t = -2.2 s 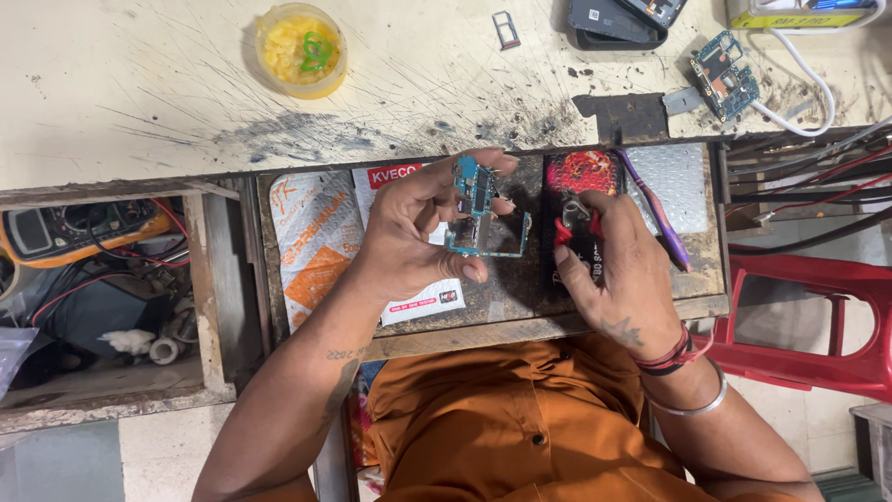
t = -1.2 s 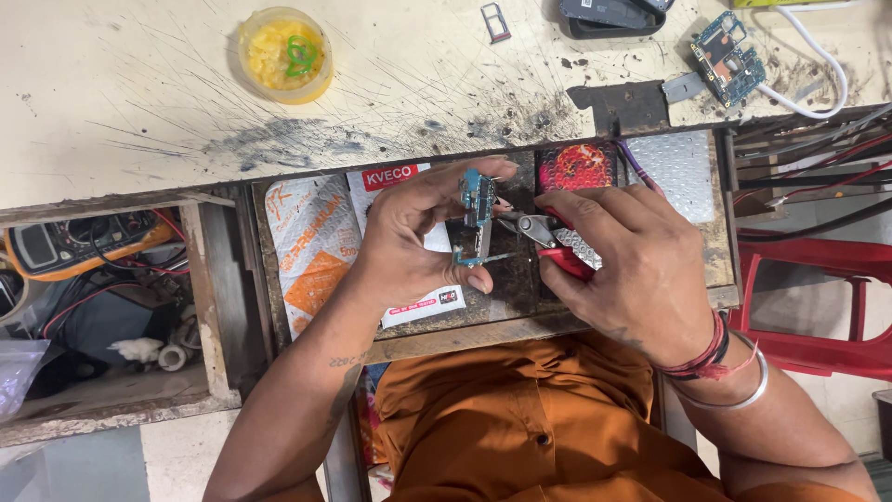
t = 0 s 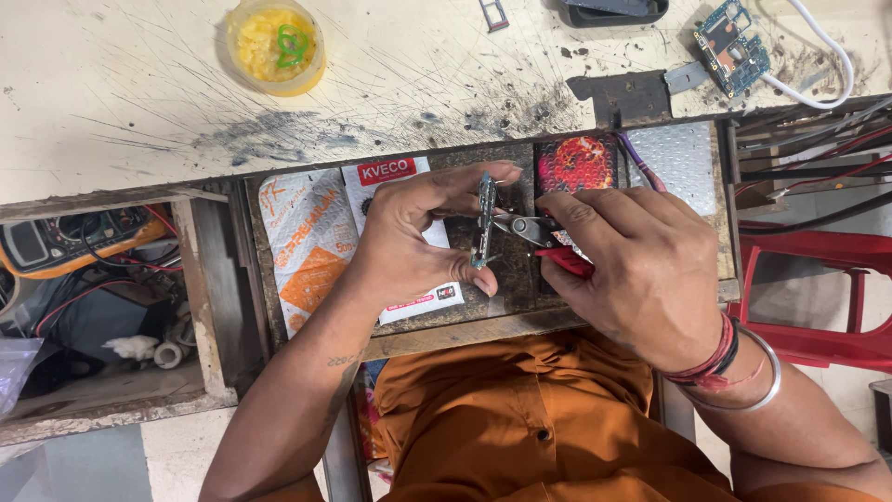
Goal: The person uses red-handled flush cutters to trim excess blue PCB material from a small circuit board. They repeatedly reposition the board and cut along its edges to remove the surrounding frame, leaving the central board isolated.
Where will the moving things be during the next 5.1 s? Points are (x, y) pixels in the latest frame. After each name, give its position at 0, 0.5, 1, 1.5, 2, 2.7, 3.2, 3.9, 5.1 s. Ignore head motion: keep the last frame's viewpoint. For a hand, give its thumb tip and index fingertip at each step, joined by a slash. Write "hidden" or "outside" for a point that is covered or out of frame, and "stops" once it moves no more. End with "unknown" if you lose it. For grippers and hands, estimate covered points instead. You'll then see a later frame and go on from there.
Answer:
blue circuit board: (485, 219) (490, 224) (493, 226) (481, 210) (477, 210) (480, 227) (482, 229) (487, 234) (494, 239)
red-handled flush cutters: (546, 238) (550, 241) (553, 246) (568, 248) (574, 233) (545, 233) (533, 225) (534, 226) (529, 234)
left hand: (494, 290)/(499, 167) (496, 289)/(499, 172) (498, 291)/(503, 175) (479, 286)/(499, 168) (476, 293)/(493, 176) (500, 300)/(498, 177) (500, 298)/(499, 179) (501, 296)/(504, 187) (504, 300)/(507, 188)
right hand: (553, 261)/(548, 200) (553, 270)/(552, 202) (553, 272)/(553, 208) (560, 266)/(558, 213) (553, 243)/(559, 219) (544, 235)/(539, 204) (552, 240)/(531, 190) (545, 239)/(550, 210) (525, 249)/(559, 239)

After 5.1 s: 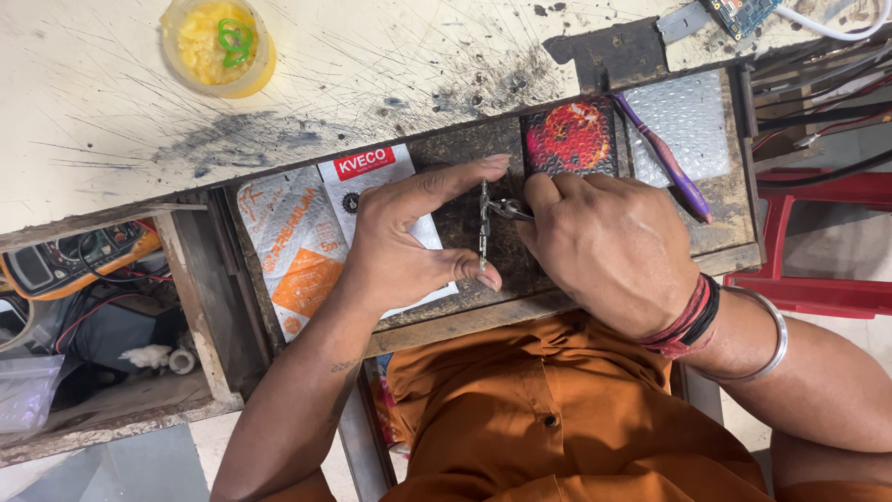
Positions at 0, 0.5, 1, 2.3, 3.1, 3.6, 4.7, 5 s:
blue circuit board: (484, 223) (483, 218) (477, 214) (450, 194) (436, 181) (433, 181) (462, 209) (465, 211)
red-handled flush cutters: (523, 213) (528, 221) (528, 229) (560, 212) (599, 239) (582, 252) (521, 225) (523, 227)
left hand: (499, 286)/(493, 167) (496, 294)/(486, 173) (472, 282)/(494, 175) (400, 225)/(461, 123) (375, 175)/(453, 103) (367, 162)/(450, 107) (433, 193)/(427, 231) (430, 195)/(461, 215)
right hand: (519, 230)/(554, 216) (518, 233)/(547, 210) (512, 240)/(533, 216) (555, 225)/(549, 196) (620, 227)/(588, 241) (542, 269)/(552, 248) (532, 233)/(517, 176) (537, 228)/(530, 191)

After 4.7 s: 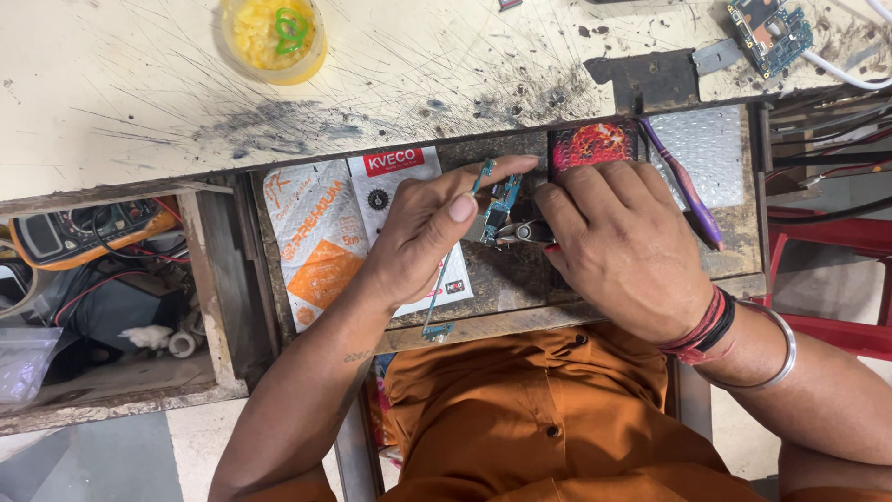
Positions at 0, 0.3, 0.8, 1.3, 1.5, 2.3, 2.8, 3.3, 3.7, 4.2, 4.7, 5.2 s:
blue circuit board: (491, 216) (492, 218) (493, 222) (508, 216) (506, 215) (507, 222) (514, 223) (440, 177) (468, 195) (482, 194) (480, 189) (492, 191)
red-handled flush cutters: (541, 237) (542, 240) (544, 244) (556, 247) (553, 248) (546, 263) (547, 269) (594, 274) (580, 227) (630, 220) (648, 202) (648, 202)
left hand: (468, 197)/(450, 235) (464, 199)/(484, 222) (459, 186)/(533, 176) (518, 272)/(530, 144) (516, 274)/(529, 145) (515, 282)/(522, 155) (516, 280)/(525, 147) (479, 200)/(465, 99) (488, 231)/(488, 127) (456, 211)/(503, 119) (478, 227)/(502, 125) (499, 228)/(519, 132)
right hand: (550, 246)/(542, 189) (555, 241)/(552, 205) (546, 248)/(556, 224) (534, 260)/(555, 235) (530, 261)/(549, 238) (516, 276)/(540, 258) (518, 285)/(545, 276) (542, 304)/(576, 300) (561, 235)/(585, 208) (501, 245)/(521, 204) (486, 227)/(497, 205) (493, 222)/(512, 206)

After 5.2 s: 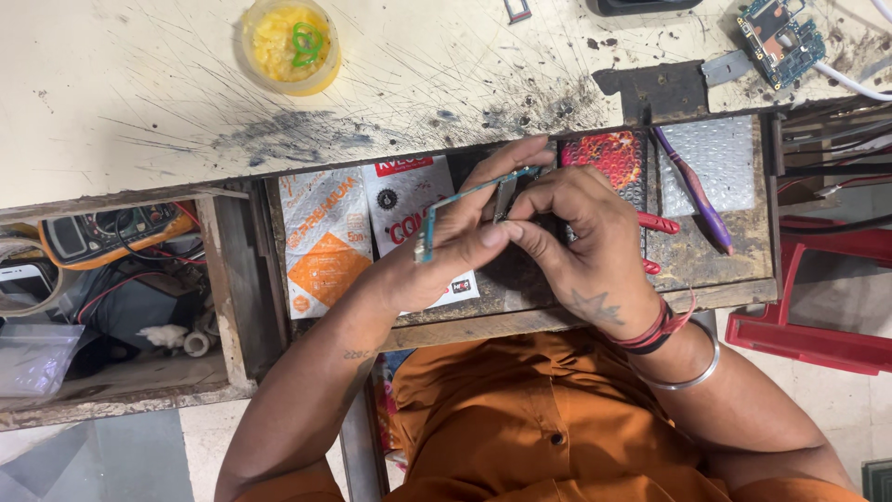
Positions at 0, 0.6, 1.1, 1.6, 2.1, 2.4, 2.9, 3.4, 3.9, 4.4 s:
blue circuit board: (502, 199) (519, 220) (519, 231) (520, 240) (511, 220) (509, 207) (516, 213) (514, 217) (518, 224) (529, 213)
left hand: (508, 238)/(530, 142) (536, 279)/(538, 178) (535, 288)/(539, 159) (526, 279)/(543, 188) (511, 243)/(525, 171) (507, 231)/(529, 164) (520, 251)/(545, 181) (522, 250)/(543, 173) (523, 255)/(546, 177) (534, 259)/(545, 173)
right hand: (503, 230)/(522, 214) (531, 239)/(533, 239) (538, 246)/(545, 217) (538, 244)/(539, 225) (527, 205)/(531, 195) (520, 209)/(525, 185) (530, 214)/(528, 204) (526, 207)/(529, 198) (532, 221)/(537, 207) (538, 222)/(546, 212)

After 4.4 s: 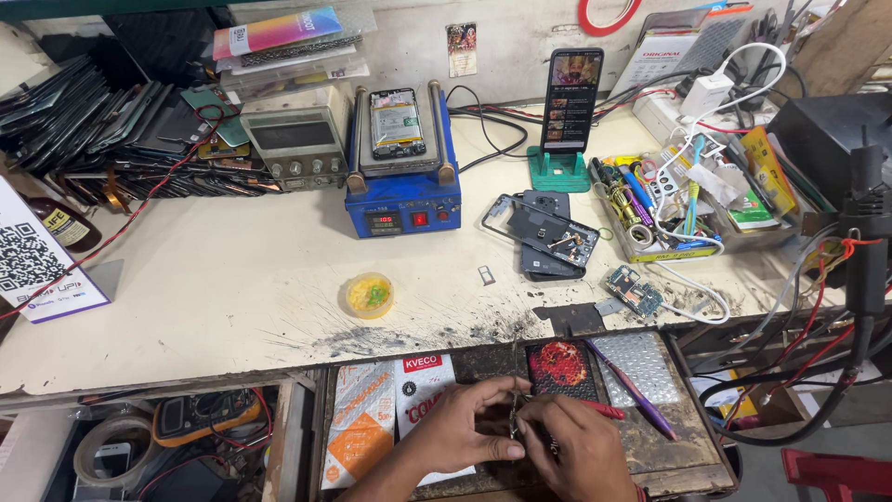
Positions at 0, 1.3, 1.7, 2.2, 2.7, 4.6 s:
blue circuit board: (516, 416) (525, 425) (524, 425) (529, 430) (540, 460) hidden
left hand: (521, 453)/(527, 388) (524, 459)/(530, 391) (521, 456)/(529, 388) (517, 463)/(535, 394) (513, 452)/(537, 423) (329, 341)/(301, 325)
right hand: (523, 424)/(527, 414) (531, 434)/(535, 443) (533, 432)/(536, 442) (537, 443)/(543, 442) (536, 455)/(533, 464) (603, 412)/(597, 389)

